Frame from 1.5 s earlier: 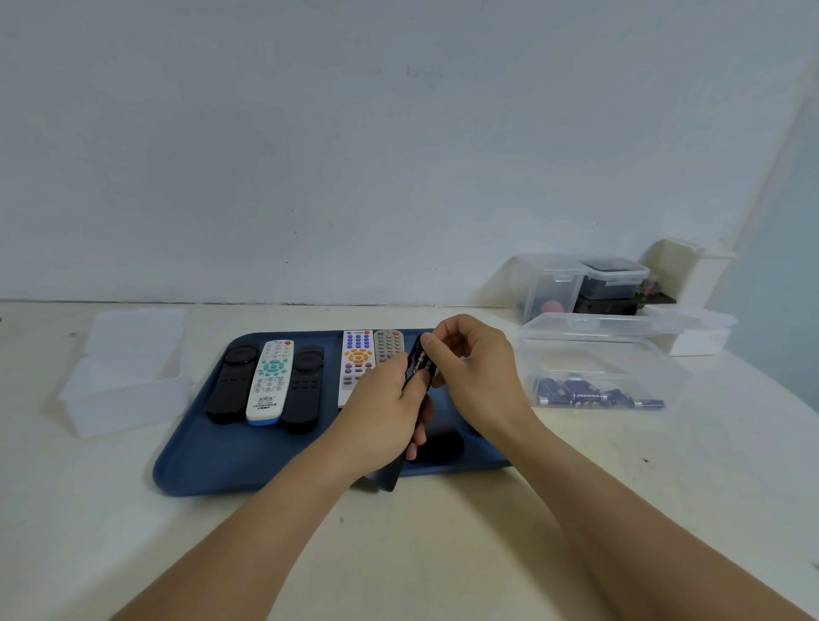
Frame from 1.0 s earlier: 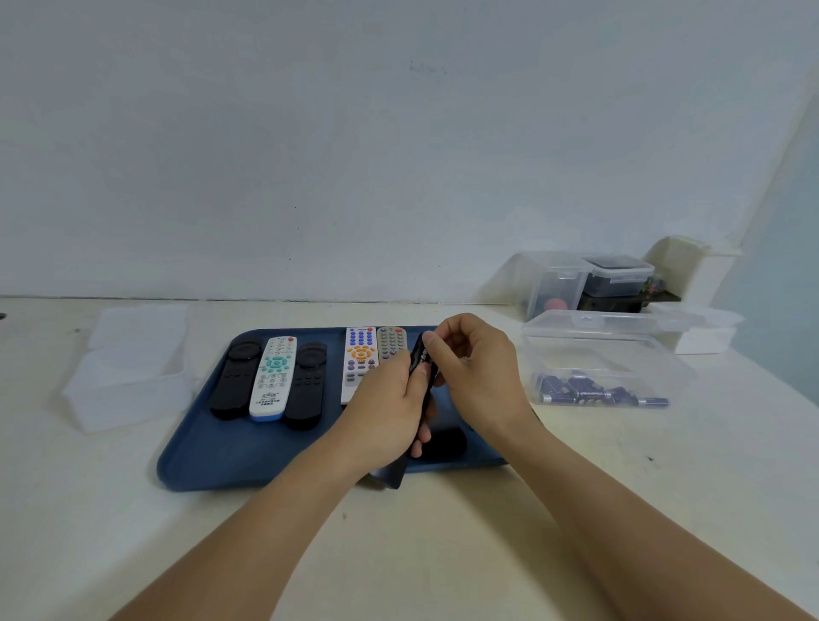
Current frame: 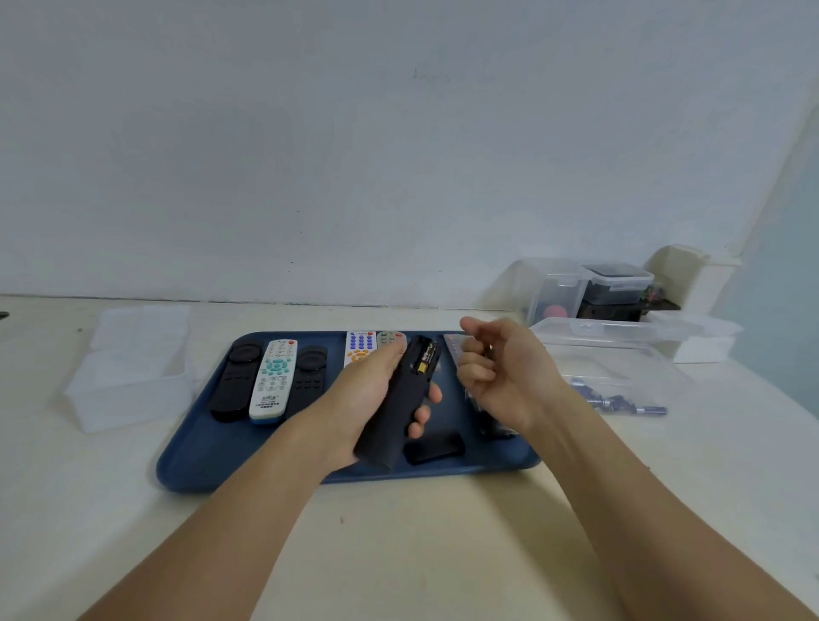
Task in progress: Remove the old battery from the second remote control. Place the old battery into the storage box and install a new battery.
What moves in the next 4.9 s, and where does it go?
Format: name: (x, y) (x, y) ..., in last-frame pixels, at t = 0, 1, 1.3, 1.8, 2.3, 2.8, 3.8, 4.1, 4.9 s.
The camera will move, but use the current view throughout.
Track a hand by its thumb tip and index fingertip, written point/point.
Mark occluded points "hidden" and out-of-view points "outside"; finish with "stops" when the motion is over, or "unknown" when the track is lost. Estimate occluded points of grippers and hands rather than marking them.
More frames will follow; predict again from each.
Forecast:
slim black remote control: (398, 402) (389, 349) (389, 343) (381, 342) (387, 351) (384, 350) (400, 352) (259, 298) (34, 343)
black and gold battery: (488, 350) hidden hidden hidden hidden hidden hidden hidden (144, 366)
black and gold battery: (425, 359) (390, 388) (395, 376) (414, 368) (433, 361) (452, 353) (534, 362) (424, 369) (139, 384)
left hand: (408, 339)/(440, 374) (373, 323)/(423, 340) (374, 327)/(420, 338) (371, 327)/(420, 335) (380, 338)/(425, 352) (377, 332)/(413, 346) (409, 342)/(428, 351) (293, 303)/(289, 318) (88, 389)/(71, 377)
right hand: (472, 327)/(459, 325) (406, 355)/(459, 373) (385, 382)/(432, 386) (392, 360)/(425, 380) (391, 365)/(413, 383) (439, 346)/(445, 342) (499, 343)/(481, 338) (405, 372)/(374, 349) (160, 372)/(123, 379)

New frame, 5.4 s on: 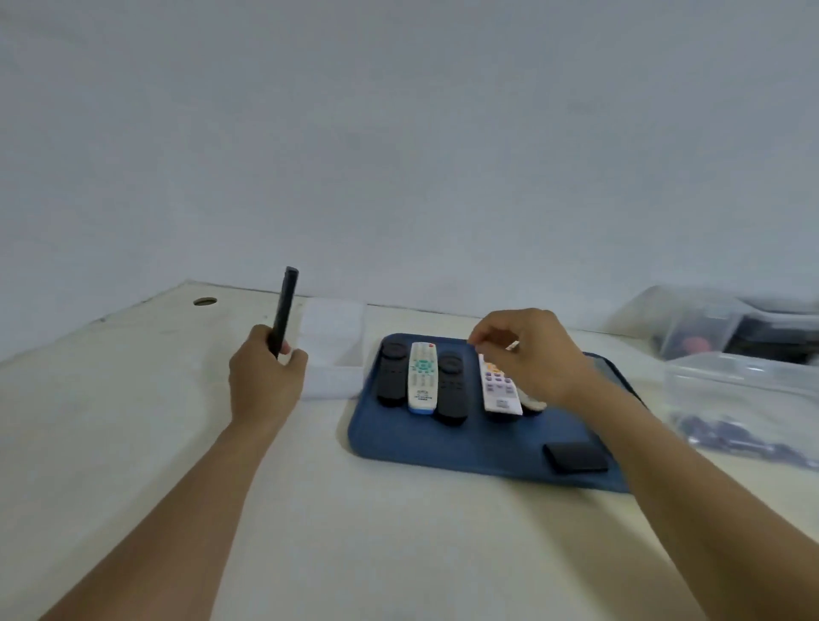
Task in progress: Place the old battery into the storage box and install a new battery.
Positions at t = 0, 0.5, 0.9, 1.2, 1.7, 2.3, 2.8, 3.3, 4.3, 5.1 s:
slim black remote control: (282, 318) (601, 356) (620, 384) (604, 383) (600, 382) (591, 377) (516, 320) (508, 334) (515, 347) (514, 352)
purple battery: hidden hidden hidden hidden hidden (748, 396) (558, 350) (540, 374) (550, 364) (550, 358)
left hand: (295, 349)/(283, 352) (640, 395)/(623, 399) (641, 381)/(651, 407) (630, 379)/(635, 401) (630, 379)/(633, 400) (621, 373)/(626, 392) (533, 308)/(549, 349) (557, 377)/(554, 376) (555, 361)/(563, 367) (554, 362)/(562, 362)
right hand: (488, 347)/(473, 349) (787, 413)/(756, 411) (741, 427)/(746, 432) (731, 449)/(748, 439) (772, 452)/(757, 445) (770, 414)/(767, 414) (564, 370)/(550, 372) (556, 385)/(548, 380) (578, 363)/(551, 360) (549, 372)/(545, 380)

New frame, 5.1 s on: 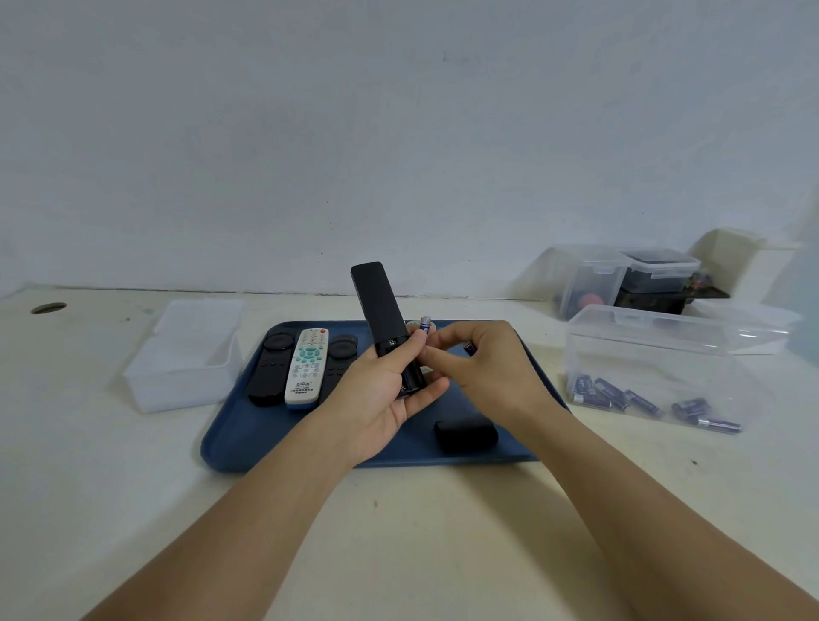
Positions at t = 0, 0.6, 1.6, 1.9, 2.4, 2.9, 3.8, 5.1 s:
slim black remote control: (386, 327) (397, 330) (419, 325) (405, 322) (406, 330) (402, 323) (396, 311) (393, 322)
purple battery: (425, 329) (433, 331) (411, 370) (404, 359) (399, 368) (404, 362) hidden (394, 346)
purple battery: hidden (483, 335) (472, 337) (454, 355) (448, 365) (470, 329) (418, 351) (406, 352)
left hand: (428, 333)/(438, 332) (380, 308)/(427, 343) (397, 304)/(450, 353) (389, 299)/(437, 343) (381, 301)/(434, 355) (413, 341)/(436, 335) (417, 325)/(434, 307) (410, 346)/(426, 342)
right hand: (424, 345)/(422, 353) (434, 352)/(444, 349) (417, 349)/(429, 345) (409, 357)/(408, 338) (403, 364)/(399, 351) (472, 328)/(438, 314) (421, 345)/(419, 337) (458, 400)/(463, 386)

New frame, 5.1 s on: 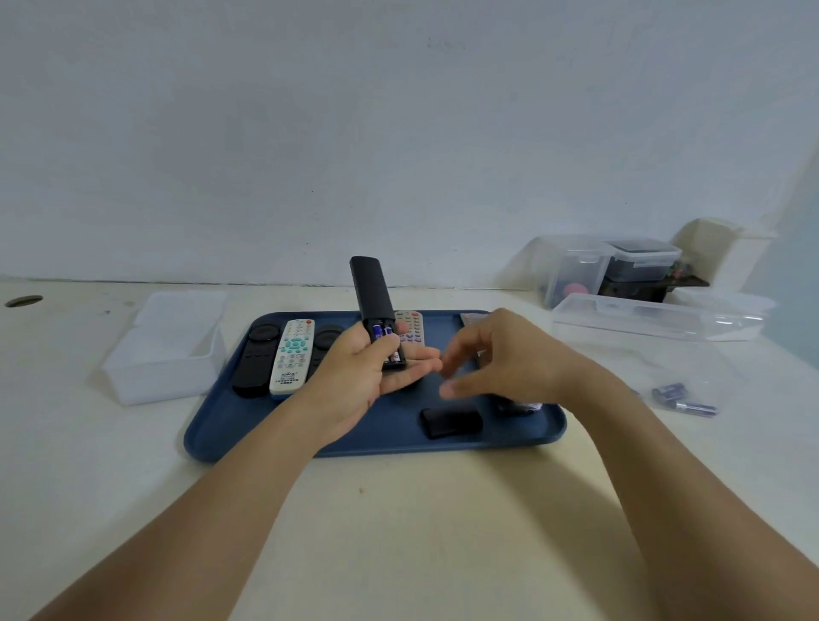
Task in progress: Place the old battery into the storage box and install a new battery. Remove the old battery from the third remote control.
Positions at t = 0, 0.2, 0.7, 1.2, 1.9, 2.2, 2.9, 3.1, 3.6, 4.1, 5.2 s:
slim black remote control: (377, 311) (383, 304) (384, 287) (359, 294) (356, 303) (362, 306) (374, 315) (374, 307) (380, 319) (465, 314) hidden
plain black battery cover: (452, 421) (452, 420) (458, 351) (442, 322) (438, 318) (439, 322) (432, 327) (428, 329) (432, 340) hidden hidden
purple battery: (379, 335) (384, 335) (391, 330) (398, 334) (405, 323) (403, 322) hidden hidden hidden hidden hidden
purple battery: (392, 341) (398, 339) (404, 332) (404, 326) (406, 310) (406, 310) hidden hidden hidden hidden hidden
left hand: (395, 335)/(411, 331) (402, 333)/(419, 326) (408, 327)/(426, 304) (398, 321)/(403, 284) (385, 293)/(409, 279) (385, 290)/(415, 288) (419, 335)/(430, 305) (398, 294)/(420, 292) (359, 294)/(358, 288) (423, 368)/(409, 317) (409, 385)/(387, 369)
right hand: (442, 388)/(448, 374) (449, 423)/(439, 393) (458, 351)/(472, 365) (441, 315)/(429, 318) (442, 317)/(431, 304) (442, 330)/(437, 301) (431, 333)/(439, 322) (429, 338)/(447, 333) (429, 339)/(436, 342) (461, 321)/(467, 333) (389, 352)/(411, 354)

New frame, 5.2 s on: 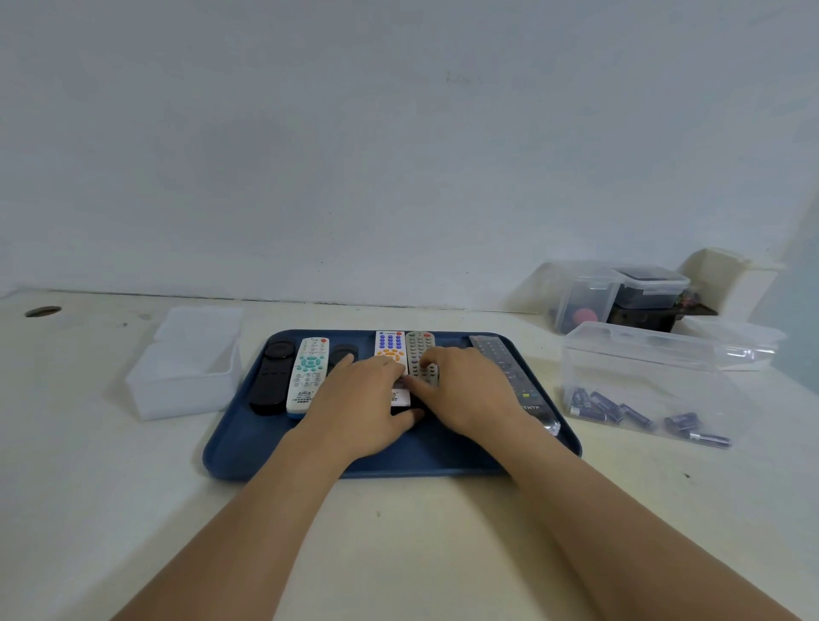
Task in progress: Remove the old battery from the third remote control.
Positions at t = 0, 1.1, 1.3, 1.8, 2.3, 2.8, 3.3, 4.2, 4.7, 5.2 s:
rounded remote with grey face and black back: (421, 359) (432, 289) (423, 347) (454, 372) (442, 369) (405, 380) (422, 391) (432, 328) (469, 357) (453, 351)
black battery cover with white label: hidden hidden (445, 328) (464, 335) (470, 357) (417, 385) (436, 409) (440, 452) stops
black and silver battery: hidden hidden hidden hidden hidden hidden hidden (436, 308) (459, 332) (452, 332)
black and silver battery: hidden hidden hidden hidden hidden hidden hidden (431, 302) (452, 329) (444, 332)
left hand: (424, 407)/(402, 390) (385, 361)/(397, 328) (368, 304)/(426, 352) (425, 347)/(462, 369) (407, 335)/(429, 354) (372, 325)/(392, 321) (385, 327)/(401, 326) (402, 338)/(403, 320) (456, 377)/(464, 338) (447, 358)/(452, 336)
right hand: (404, 374)/(426, 376) (460, 324)/(465, 322) (473, 336)/(467, 313) (442, 365)/(455, 294) (435, 373)/(463, 366) (393, 402)/(405, 363) (411, 360)/(434, 366) (463, 411)/(478, 401) (459, 331)/(481, 303) (452, 335)/(459, 320)

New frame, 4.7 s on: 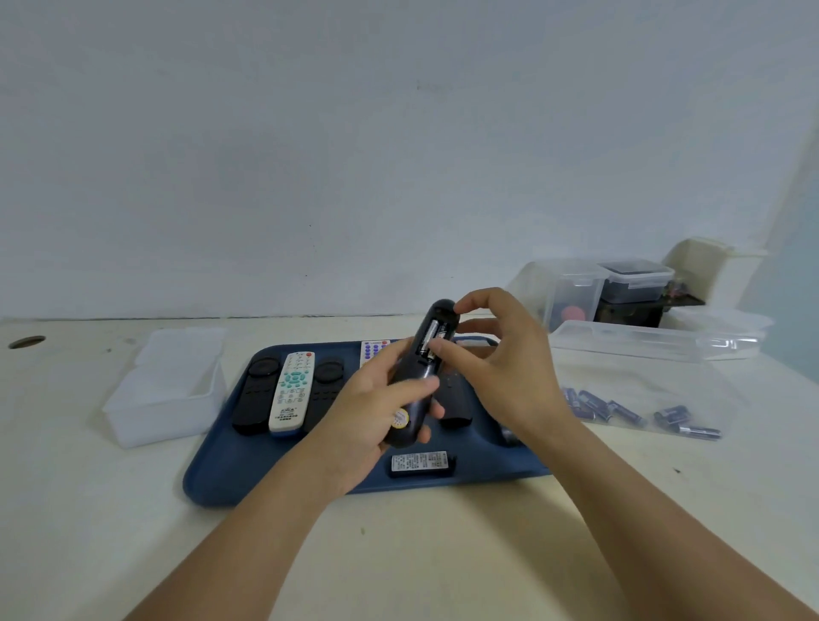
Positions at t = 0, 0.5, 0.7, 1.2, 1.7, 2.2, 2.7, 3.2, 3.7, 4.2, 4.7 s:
rounded remote with grey face and black back: (420, 371) (411, 365) (416, 365) (409, 371) (405, 399) (371, 362) (386, 367) (387, 382) (247, 348) (90, 416) (116, 411)
black and silver battery: (436, 339) (429, 340) (427, 350) (441, 330) hidden hidden hidden hidden (445, 401) (209, 368) (185, 390)
black and silver battery: (429, 337) (423, 340) (420, 342) (414, 345) (430, 378) (385, 375) (401, 371) (417, 368) (433, 364) (203, 358) (179, 395)
left hand: (436, 385)/(442, 346) (425, 367)/(429, 344) (430, 371)/(436, 355) (419, 362)/(423, 352) (402, 364)/(435, 375) (360, 326)/(384, 325) (378, 333)/(417, 345) (376, 342)/(413, 347) (277, 308)/(272, 321) (125, 404)/(102, 414) (134, 410)/(122, 402)
right hand: (436, 339)/(457, 309) (429, 343)/(434, 327) (435, 338)/(436, 326) (454, 319)/(467, 310) (424, 355)/(425, 331) (392, 362)/(414, 368) (383, 374)/(391, 373) (402, 361)/(391, 359) (409, 355)/(407, 360) (198, 364)/(177, 355) (161, 343)/(163, 347)

